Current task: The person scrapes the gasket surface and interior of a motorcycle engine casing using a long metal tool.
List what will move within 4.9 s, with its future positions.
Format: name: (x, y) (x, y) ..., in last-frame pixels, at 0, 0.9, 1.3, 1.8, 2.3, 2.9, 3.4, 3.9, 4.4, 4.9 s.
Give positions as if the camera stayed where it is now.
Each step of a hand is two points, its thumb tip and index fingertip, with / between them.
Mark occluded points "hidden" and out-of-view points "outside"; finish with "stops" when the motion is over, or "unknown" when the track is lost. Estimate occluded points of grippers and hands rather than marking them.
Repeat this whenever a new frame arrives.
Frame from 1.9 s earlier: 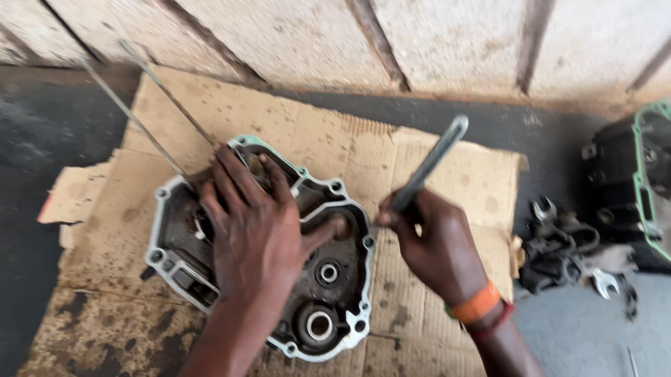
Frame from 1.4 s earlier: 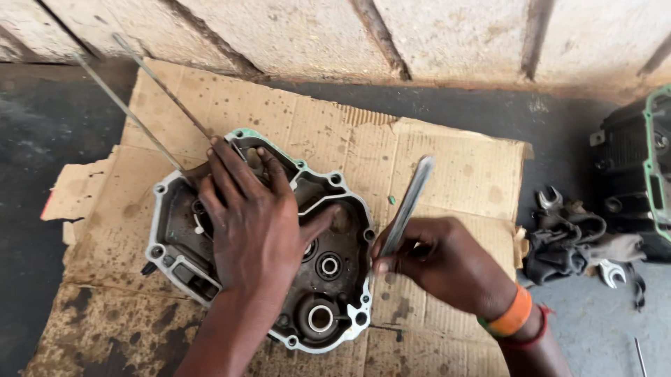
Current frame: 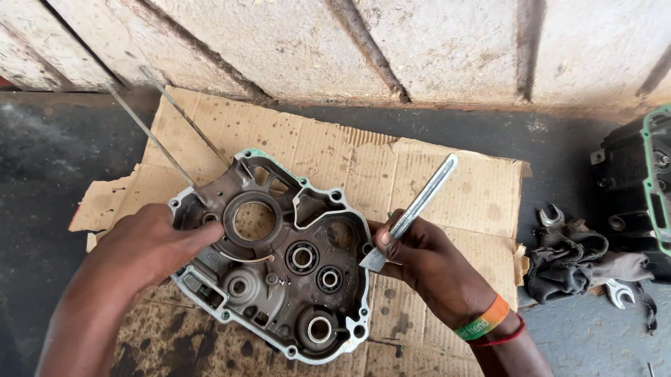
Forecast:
grey engine casing half with bearings and two long studs: (268, 257) (337, 237) (344, 206) (365, 163) (344, 158) stops
long flat metal scraper: (412, 213) (572, 189) outside (583, 167) (514, 137) (497, 139) (493, 146) (503, 144) stops
left hand: (220, 233)/(168, 245) (370, 198)/(360, 165) (376, 163)/(390, 144) (350, 245)/(350, 201) (374, 244)/(364, 193) (374, 236)/(360, 186) (371, 234)/(359, 181) (371, 239)/(360, 184) stops
right hand: (384, 233)/(374, 234) (622, 279)/(605, 276) (619, 191)/(605, 180) (508, 191)/(513, 181) (462, 166)/(467, 162) (459, 167)/(461, 168) (445, 169)/(454, 168) (453, 170)/(459, 170) (453, 171)/(457, 171) (457, 172)/(463, 174)

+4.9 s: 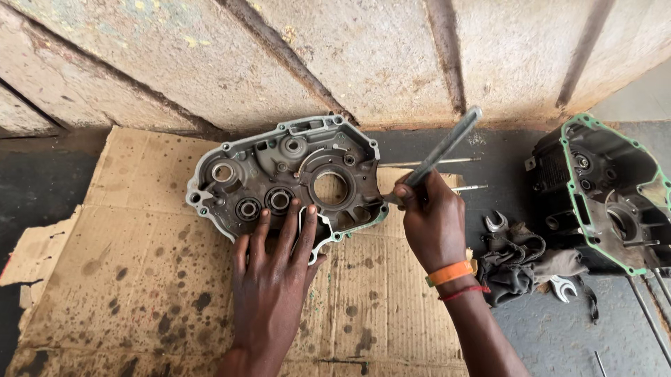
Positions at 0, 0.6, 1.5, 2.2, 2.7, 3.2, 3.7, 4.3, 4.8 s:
long flat metal scraper: (434, 156) (426, 146) (420, 162) (434, 160) (432, 151) (430, 153) (431, 153) (432, 172) (432, 178)
right hand: (399, 187)/(405, 188) (389, 179)/(396, 181) (383, 187)/(390, 188) (389, 184)/(396, 187) (390, 187)/(397, 191) (389, 188)/(392, 193) (392, 190)/(396, 193) stops

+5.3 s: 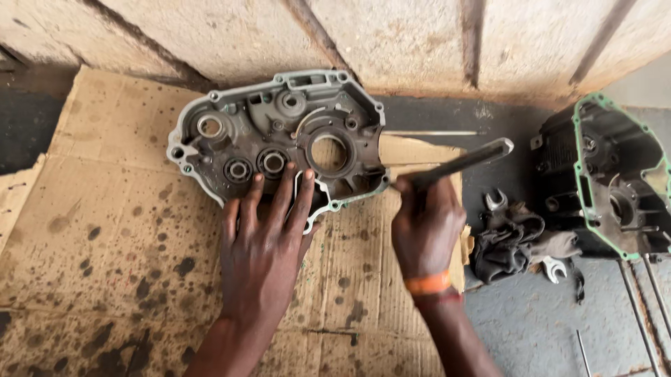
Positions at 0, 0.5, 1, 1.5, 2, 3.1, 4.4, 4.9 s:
long flat metal scraper: (451, 167) (447, 140) (452, 139) (460, 153) (465, 154) (441, 182) (444, 168) (439, 176)
right hand: (403, 176)/(413, 180) (400, 163)/(406, 168) (400, 166)/(403, 170) (395, 175)/(398, 179) (400, 177)/(398, 176) (387, 185)/(388, 184) (391, 181)/(396, 180) (387, 179)/(393, 180)

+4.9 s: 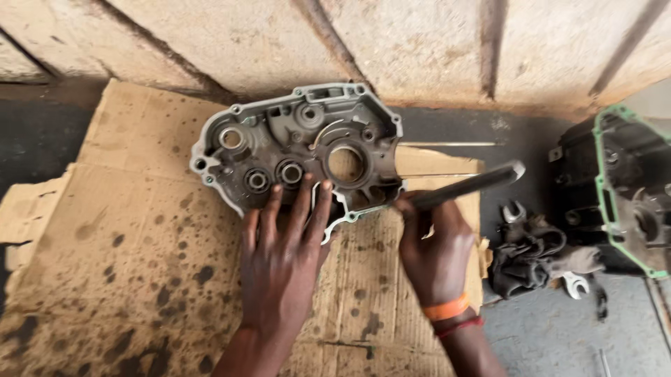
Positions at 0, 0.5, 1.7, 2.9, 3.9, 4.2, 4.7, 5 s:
long flat metal scraper: (459, 188) (471, 188) (425, 208) (456, 191) (466, 200) (517, 182) (488, 147) (489, 168)
left hand: (336, 236)/(323, 182) (331, 240)/(321, 184) (322, 241)/(324, 183) (332, 243)/(320, 185) stops
right hand: (406, 190)/(412, 192) (408, 195)/(411, 197) (380, 210)/(379, 202) (396, 197)/(397, 206) (402, 212)/(401, 207) (451, 188)/(448, 181) (430, 167)/(431, 163) (429, 180)/(433, 176)

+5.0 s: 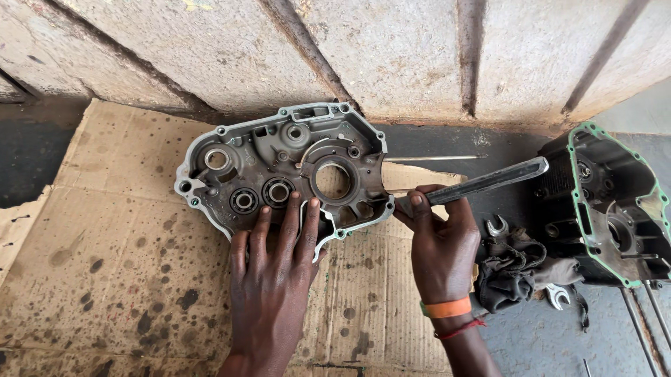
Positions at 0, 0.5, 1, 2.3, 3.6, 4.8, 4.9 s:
long flat metal scraper: (472, 185) (464, 186) (469, 190) (468, 183) (457, 186) (463, 196) (462, 198)
right hand: (414, 198)/(418, 193) (410, 195)/(411, 192) (411, 196)/(411, 193) (407, 187)/(408, 183) (404, 207)/(407, 204) (404, 212)/(408, 210) (401, 213)/(406, 210)

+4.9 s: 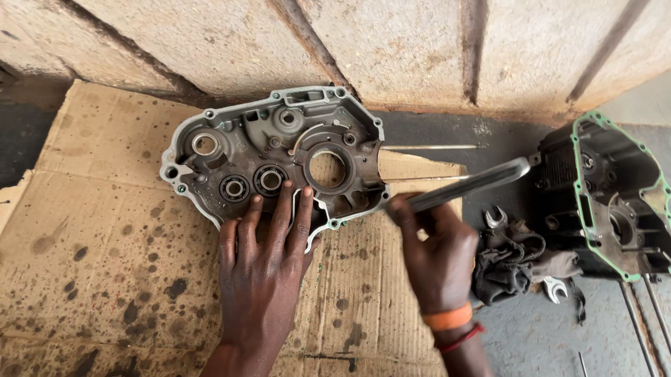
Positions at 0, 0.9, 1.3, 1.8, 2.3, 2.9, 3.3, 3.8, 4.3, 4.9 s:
long flat metal scraper: (457, 190) (419, 196) (398, 205) (379, 183) (365, 176) (354, 154) (353, 140) (354, 147) (349, 148) (362, 162)
left hand: (315, 250)/(303, 194) (307, 251)/(301, 192) (309, 247)/(297, 188) (303, 252)/(284, 192) stops
right hand: (395, 204)/(400, 201) (355, 215)/(356, 207) (337, 221)/(343, 212) (337, 204)/(333, 196) (334, 204)/(328, 197) (327, 197)/(330, 191) (338, 192)/(341, 185) (339, 194)/(335, 188) (336, 194)/(335, 188) (334, 203)/(336, 199)

